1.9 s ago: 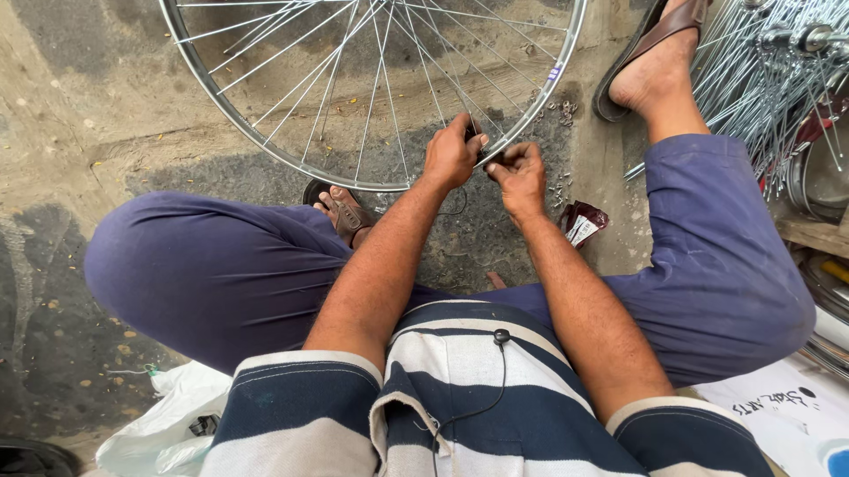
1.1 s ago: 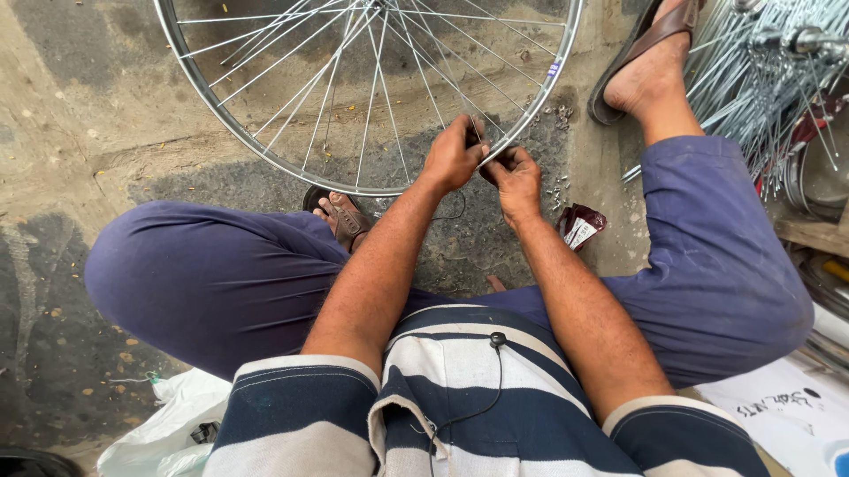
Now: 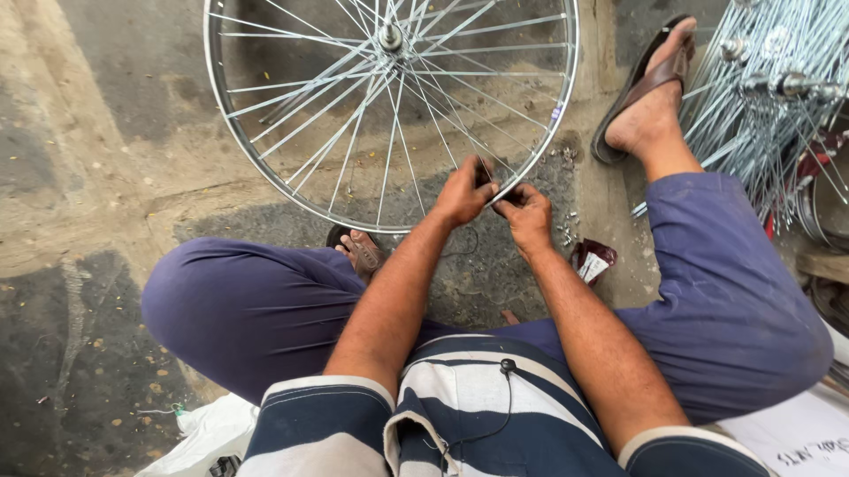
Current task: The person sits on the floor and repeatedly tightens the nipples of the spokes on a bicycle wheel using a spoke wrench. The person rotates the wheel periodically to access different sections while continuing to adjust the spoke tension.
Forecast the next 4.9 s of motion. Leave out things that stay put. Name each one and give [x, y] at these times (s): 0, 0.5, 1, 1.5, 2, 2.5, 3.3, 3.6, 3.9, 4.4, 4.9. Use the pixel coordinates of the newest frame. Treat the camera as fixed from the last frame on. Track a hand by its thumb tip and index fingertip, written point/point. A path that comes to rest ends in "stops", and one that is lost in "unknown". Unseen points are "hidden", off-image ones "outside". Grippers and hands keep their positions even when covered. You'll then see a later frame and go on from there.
silver spoked bicycle wheel: [390, 42] [400, 54] [375, 77] [369, 65] [371, 49] [369, 51] [363, 53] [356, 65] [361, 62] [367, 63] [375, 64]
left hand: [500, 186]/[488, 168] [496, 190]/[482, 175] [476, 187]/[462, 172] [498, 176]/[497, 159] [499, 155]/[503, 149] [498, 147]/[493, 149] [405, 66]/[405, 69] [390, 92]/[390, 95] [398, 144]/[387, 134] [422, 171]/[400, 132] [418, 169]/[406, 173]
right hand: [496, 200]/[500, 193] [504, 182]/[513, 184] [494, 171]/[496, 170] [503, 157]/[507, 150] [513, 149]/[517, 148] [514, 147]/[517, 148] [515, 141]/[519, 139] [509, 135]/[516, 136] [510, 131]/[516, 131] [511, 135]/[517, 131] [515, 138]/[522, 132]

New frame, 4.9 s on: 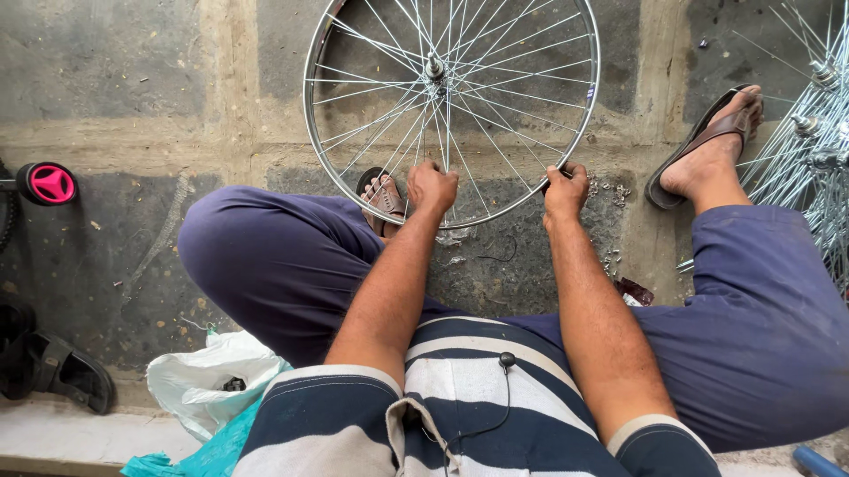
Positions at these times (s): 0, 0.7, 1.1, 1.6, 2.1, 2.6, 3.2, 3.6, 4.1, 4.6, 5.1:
silver spoked bicycle wheel: [436, 73] [429, 73] [425, 77] [420, 73] [421, 70] [422, 71] [421, 63] [420, 65] [419, 64] [421, 66] [417, 73]
left hand: [453, 173]/[441, 175] [492, 187]/[474, 177] [508, 194]/[497, 189] [517, 186]/[506, 183] [518, 184]/[509, 180] [517, 187]/[510, 181] [521, 181]/[524, 175] [522, 182]/[524, 183] [518, 181]/[518, 179] [518, 180]/[521, 178] [520, 174]/[510, 172]
right hand: [551, 166]/[558, 162] [543, 165]/[549, 161] [572, 181]/[578, 172] [554, 231]/[552, 235] [579, 199]/[587, 203] [578, 196]/[581, 194] [530, 175]/[531, 176] [529, 179]/[527, 181] [529, 181]/[526, 178] [527, 183]/[532, 180] [529, 196]/[547, 186]

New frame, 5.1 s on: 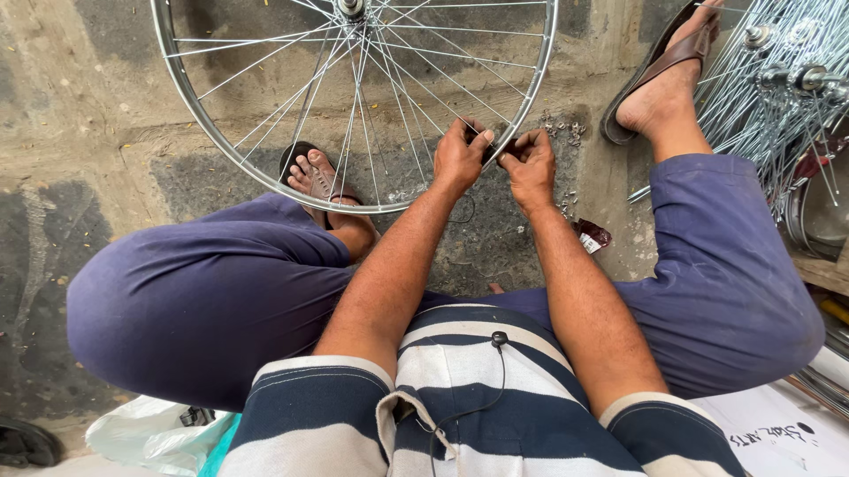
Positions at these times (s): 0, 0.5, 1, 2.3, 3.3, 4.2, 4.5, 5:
silver spoked bicycle wheel: [352, 19] [352, 21] [346, 26] [351, 21] [352, 15] [358, 4] [363, 9] [362, 37]
left hand: [489, 134]/[477, 131] [489, 135]/[479, 134] [487, 147]/[469, 133] [491, 149]/[465, 132] [489, 148]/[466, 131] [492, 135]/[478, 143] [496, 138]/[495, 136] [493, 137]/[494, 132]
right hand: [500, 156]/[519, 143] [499, 157]/[518, 147] [500, 158]/[503, 149] [541, 174]/[543, 173] [539, 152]/[546, 154] [509, 146]/[511, 146] [499, 152]/[500, 146] [499, 144]/[502, 139]

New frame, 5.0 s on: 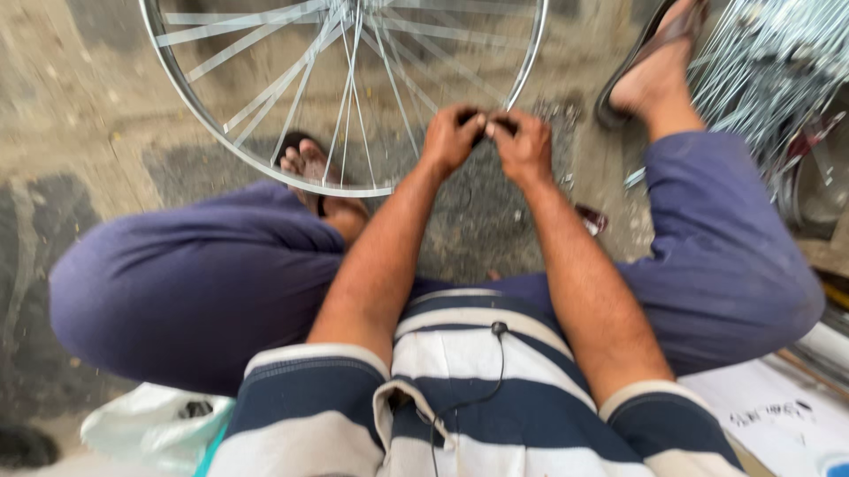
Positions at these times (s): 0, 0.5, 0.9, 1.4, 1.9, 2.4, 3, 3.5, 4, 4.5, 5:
silver spoked bicycle wheel: [345, 16] [365, 114] [365, 94] [357, 55] [355, 49] [351, 48] [353, 30] [353, 11] [350, 4] outside outside
left hand: [484, 117]/[484, 112] [461, 115]/[467, 102] [453, 120]/[442, 117] [472, 120]/[458, 110] [475, 115]/[462, 108] [478, 124]/[460, 107] [485, 128]/[464, 114] [490, 124]/[472, 105] [492, 125]/[475, 104] [501, 110]/[471, 102] [504, 113]/[502, 109]
right hand: [489, 124]/[492, 118] [510, 104]/[518, 95] [515, 102]/[525, 98] [483, 146]/[499, 135] [485, 138]/[503, 136] [487, 139]/[491, 132] [541, 171]/[550, 168] [545, 125]/[550, 126] [536, 119]/[539, 115] [517, 119]/[518, 121] [514, 111]/[515, 108]

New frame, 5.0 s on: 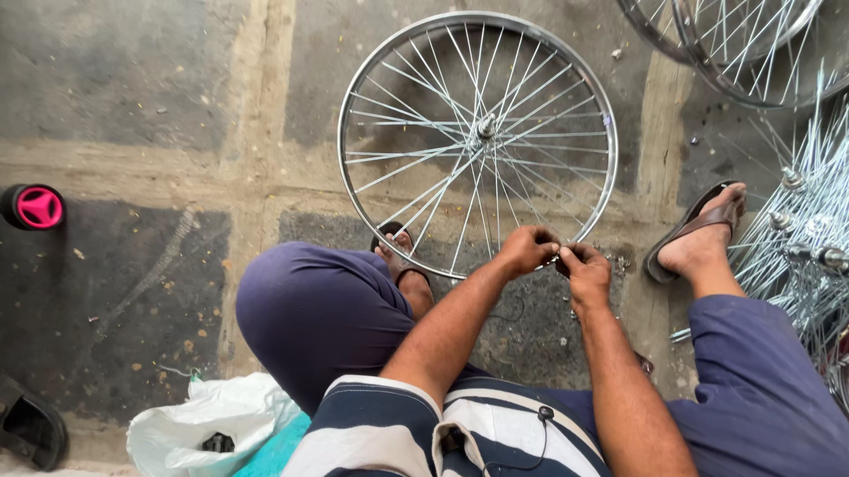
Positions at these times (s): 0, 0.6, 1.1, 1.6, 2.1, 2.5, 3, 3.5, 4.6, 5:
silver spoked bicycle wheel: [484, 133] [485, 145] [483, 139] [473, 140] [468, 139] [471, 139] [464, 148] stops
left hand: [557, 249]/[556, 246] [552, 246]/[549, 244] [525, 222]/[525, 222] [478, 201]/[461, 198] [481, 207]/[481, 212] [494, 192]/[486, 189] [457, 219]/[455, 210] [518, 243]/[507, 236] [536, 251]/[525, 240] [537, 257]/[524, 239]
right hand: [565, 251]/[566, 248] [564, 256]/[561, 248] [556, 262]/[563, 254] [566, 257]/[571, 254] [562, 252]/[566, 249] [565, 252]/[569, 249] [569, 242]/[576, 240] [563, 256]/[568, 251] [538, 264]/[547, 265] [600, 279]/[606, 275]

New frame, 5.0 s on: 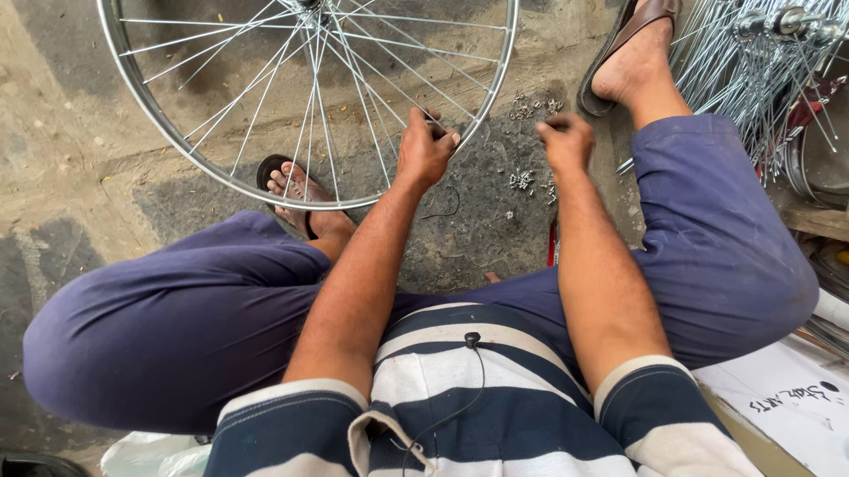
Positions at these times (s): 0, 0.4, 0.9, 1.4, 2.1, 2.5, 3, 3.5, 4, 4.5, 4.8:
silver spoked bicycle wheel: [309, 16] [316, 1] [319, 12] [332, 35] [319, 35] outside outside [334, 6] [317, 14] [315, 24] [316, 16]
left hand: [457, 136]/[436, 117] [460, 137]/[434, 120] [463, 132]/[438, 117] [469, 135]/[443, 116] [470, 125]/[447, 103] [441, 127]/[437, 121] [389, 138]/[373, 130] [445, 140]/[425, 126] [454, 124]/[443, 122] stops
right hand: [538, 128]/[543, 121] [537, 123]/[540, 116] [540, 105]/[542, 100] [548, 109]/[541, 105] [508, 172]/[508, 172] [493, 170]/[495, 171] [513, 119]/[517, 117] [487, 151]/[485, 143] [466, 158]/[479, 146] stops

